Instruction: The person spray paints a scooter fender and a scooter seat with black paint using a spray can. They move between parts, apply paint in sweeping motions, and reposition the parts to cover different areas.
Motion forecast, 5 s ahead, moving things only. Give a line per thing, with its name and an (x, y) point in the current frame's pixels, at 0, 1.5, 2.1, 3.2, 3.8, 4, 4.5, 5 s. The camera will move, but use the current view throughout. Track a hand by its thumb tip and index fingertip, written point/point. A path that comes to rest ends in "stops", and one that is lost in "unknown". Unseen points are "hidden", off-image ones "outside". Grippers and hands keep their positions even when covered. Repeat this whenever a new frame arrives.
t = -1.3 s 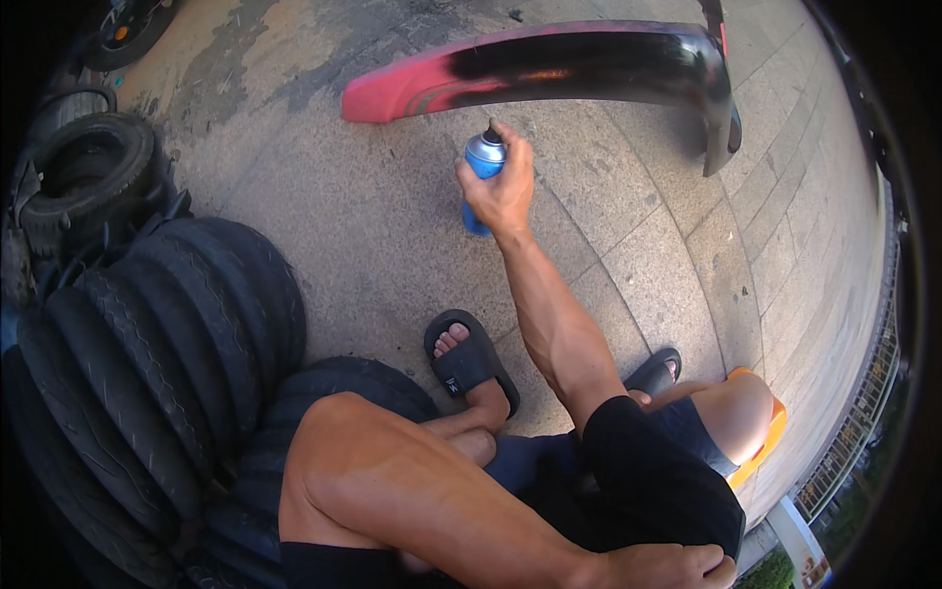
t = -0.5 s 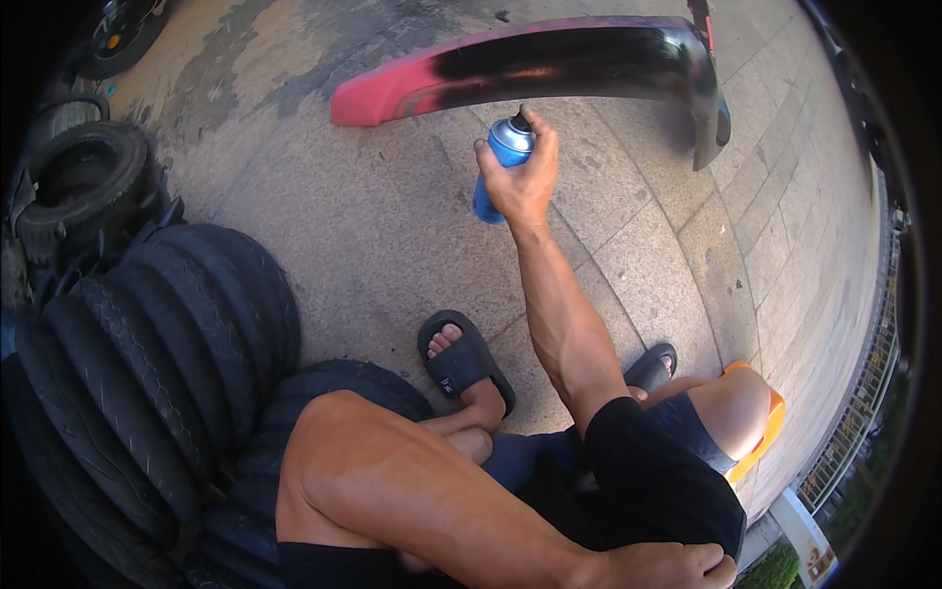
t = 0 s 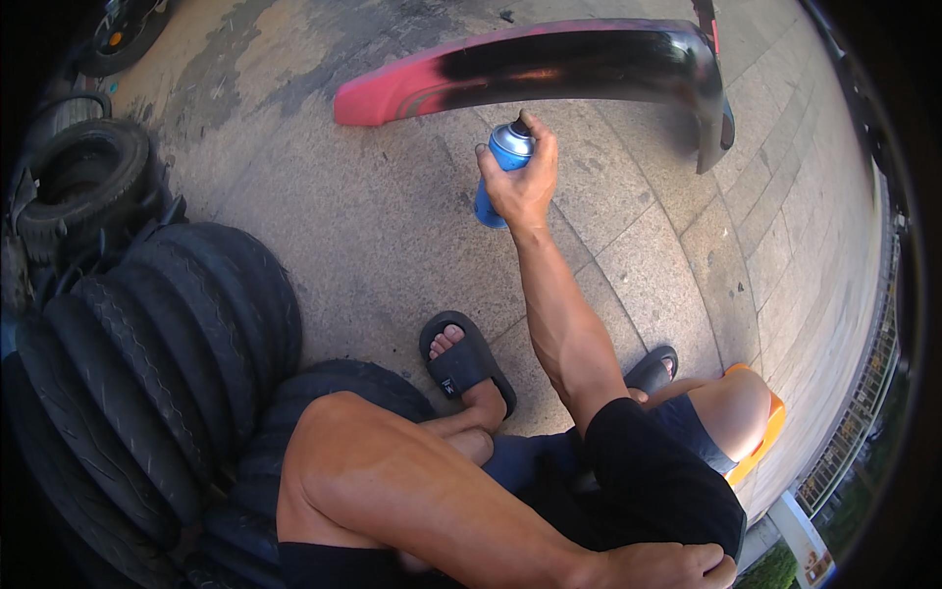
blue spray paint can: (502, 171) (540, 177) (646, 172) (662, 196) (618, 159) (606, 133) (559, 104) (391, 93)
right hand: (482, 151)/(521, 116) (521, 152)/(574, 126) (633, 145)/(688, 137) (634, 161)/(677, 147) (607, 123)/(655, 158) (613, 104)/(663, 157) (582, 81)/(640, 133) (426, 68)/(482, 118)

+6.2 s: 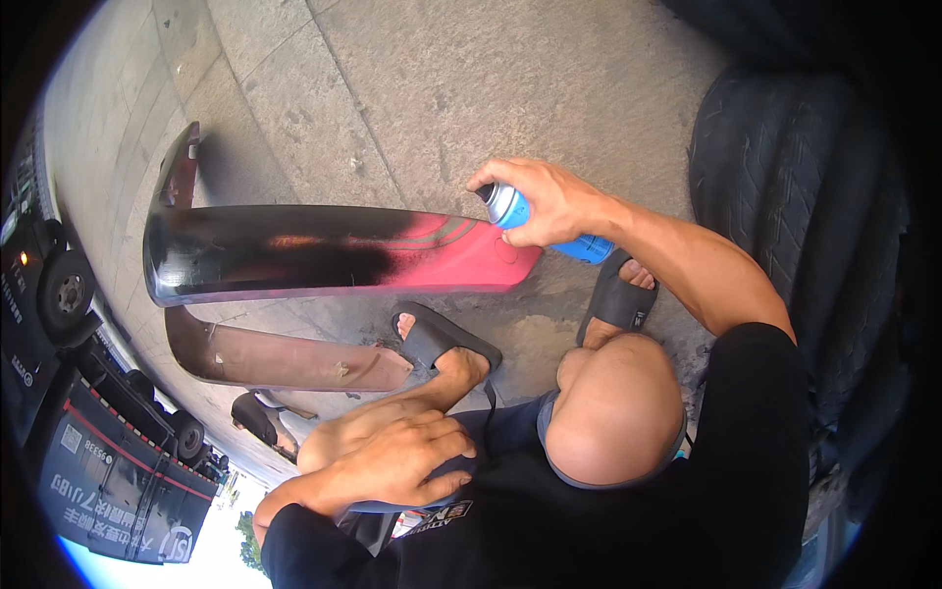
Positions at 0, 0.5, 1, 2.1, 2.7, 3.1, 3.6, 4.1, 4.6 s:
blue spray paint can: (545, 225) (519, 223) (514, 230) (469, 131) (508, 137) (514, 117) (520, 135) stops
left hand: (463, 484)/(473, 457) (521, 530)/(515, 514) (570, 531)/(569, 513) (498, 447)/(495, 425) (488, 450)/(494, 418) (516, 471)/(518, 439) (512, 477)/(520, 439) (494, 531)/(504, 508) (474, 536)/(477, 508)
right hand: (510, 233)/(471, 184) (491, 234)/(454, 186) (485, 242)/(445, 195) (460, 149)/(428, 79) (514, 136)/(524, 20) (518, 132)/(529, 30) (676, 148)/(740, 113) (706, 219)/(732, 165) (745, 281)/(767, 227)

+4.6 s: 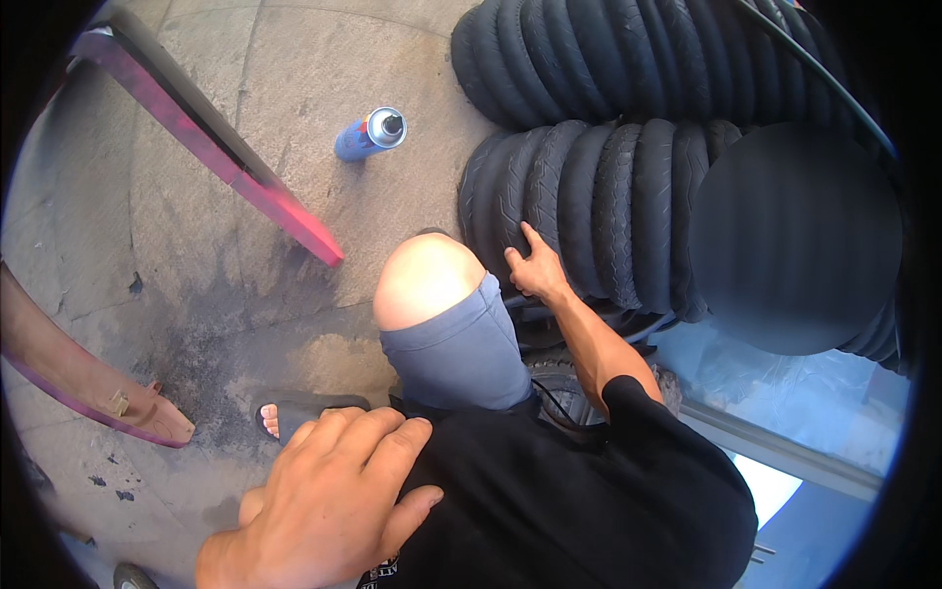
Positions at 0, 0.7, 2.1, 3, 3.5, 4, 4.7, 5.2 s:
blue spray paint can: (369, 135) (369, 135) (369, 135) (395, 131) (401, 128) (402, 150) (387, 183) (392, 147)
left hand: (432, 501)/(423, 432) (436, 460)/(431, 388) (430, 453)/(422, 388) (320, 359)/(299, 352) (288, 331)/(273, 328) (345, 386)/(314, 359) (283, 353)/(268, 340) (325, 349)/(308, 340)
right hand: (516, 253)/(523, 218) (621, 227)/(621, 203) (443, 197)/(448, 169) (379, 138)/(417, 73) (390, 115)/(421, 64) (370, 170)/(390, 106) (373, 179)/(386, 125) (387, 128)/(422, 89)

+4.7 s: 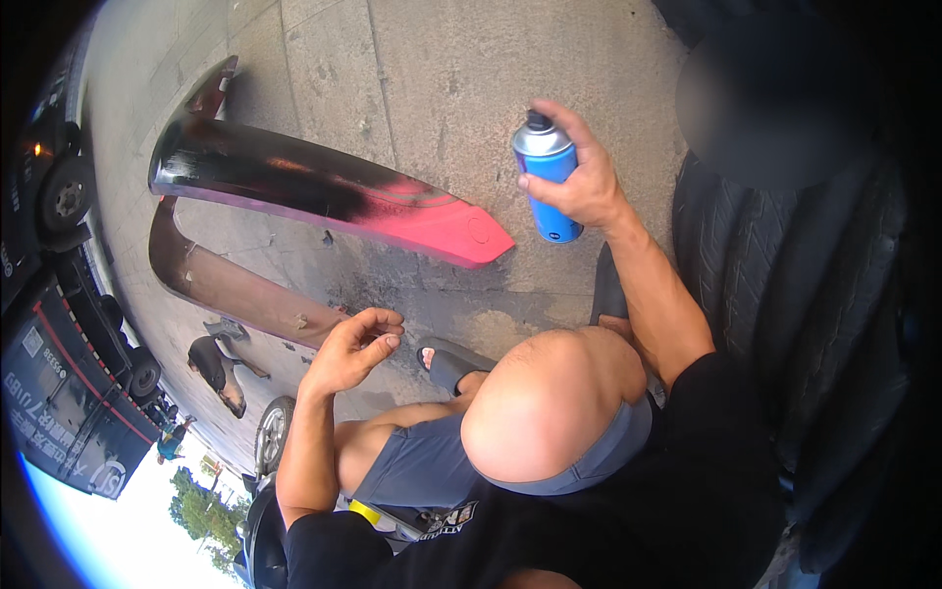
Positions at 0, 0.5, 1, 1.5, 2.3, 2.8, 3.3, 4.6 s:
blue spray paint can: (549, 180) (543, 137) (543, 137) (519, 187) (536, 183) (525, 197) (517, 203) (500, 196)
left hand: (397, 340)/(399, 320) (427, 351)/(428, 332) (420, 376)/(423, 351) (434, 377)/(437, 352) (492, 479)/(484, 462) (502, 500)/(470, 480) (501, 502)/(470, 485) (483, 501)/(492, 478)
right hand: (520, 179)/(532, 108) (525, 116)/(571, 51) (503, 145)/(531, 71) (503, 149)/(527, 72) (515, 181)/(501, 116) (499, 204)/(484, 146) (494, 216)/(478, 149) (478, 206)/(450, 163)

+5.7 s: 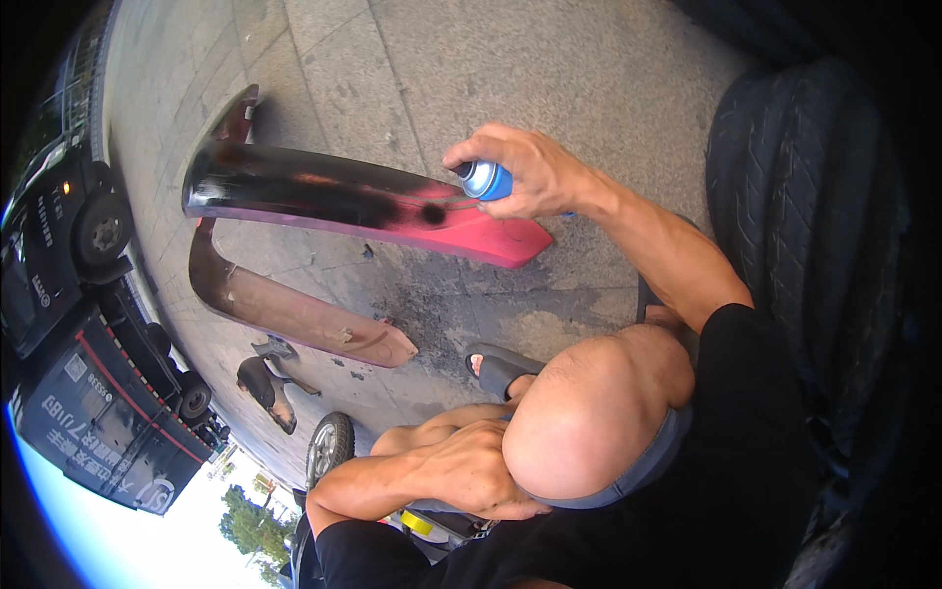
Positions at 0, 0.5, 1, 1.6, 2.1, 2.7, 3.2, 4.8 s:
blue spray paint can: (508, 188) (503, 174) (506, 178) (483, 178) (501, 182) (503, 185) (499, 184) (522, 193)
left hand: (539, 508)/(531, 486) (534, 498)/(544, 476) (526, 496)/(550, 470) (530, 495)/(551, 473) (525, 493)/(543, 475) (530, 495)/(549, 472) (531, 493)/(539, 478) (530, 492)/(542, 477)
right hand: (491, 201)/(454, 163) (484, 187)/(450, 148) (482, 192)/(449, 152) (464, 196)/(430, 152) (481, 198)/(446, 159) (493, 198)/(456, 161) (491, 196)/(454, 160) (505, 202)/(472, 168)

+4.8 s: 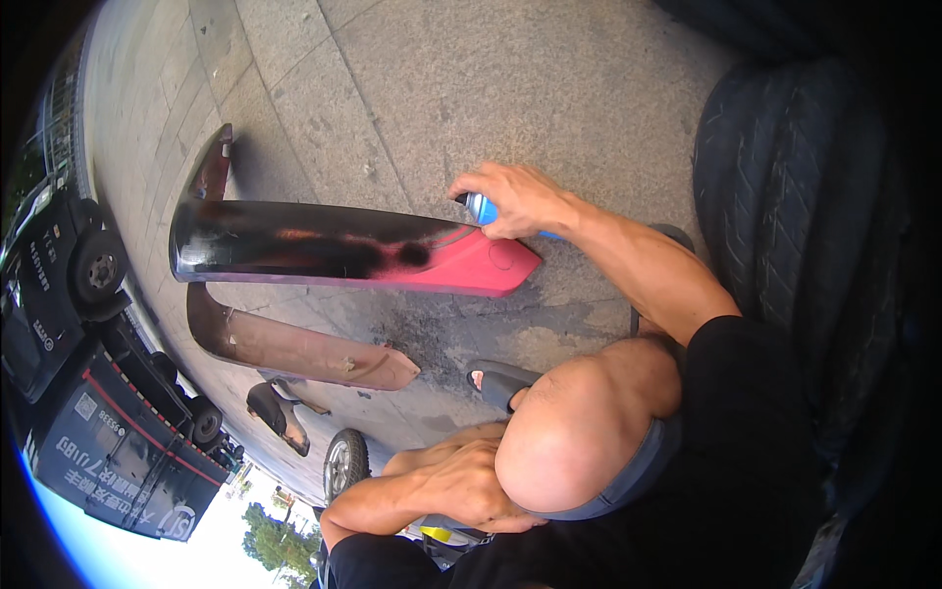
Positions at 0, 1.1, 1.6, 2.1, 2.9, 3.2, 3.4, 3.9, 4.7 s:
blue spray paint can: (506, 216) (498, 223) (521, 217) (549, 227) (529, 251) (515, 252) (537, 254) (521, 249) (477, 242)
left hand: (532, 512)/(540, 499) (530, 514)/(534, 507) (526, 519)/(547, 494) (524, 520)/(548, 494) (551, 524)/(535, 505) (555, 530)/(529, 509) (560, 531)/(528, 511) stops
right hand: (489, 227)/(453, 195) (482, 233)/(444, 198) (502, 230)/(467, 193) (528, 235)/(498, 195) (514, 264)/(478, 233) (504, 263)/(467, 238) (520, 264)/(484, 241) (508, 257)/(468, 239) (467, 252)/(420, 240)

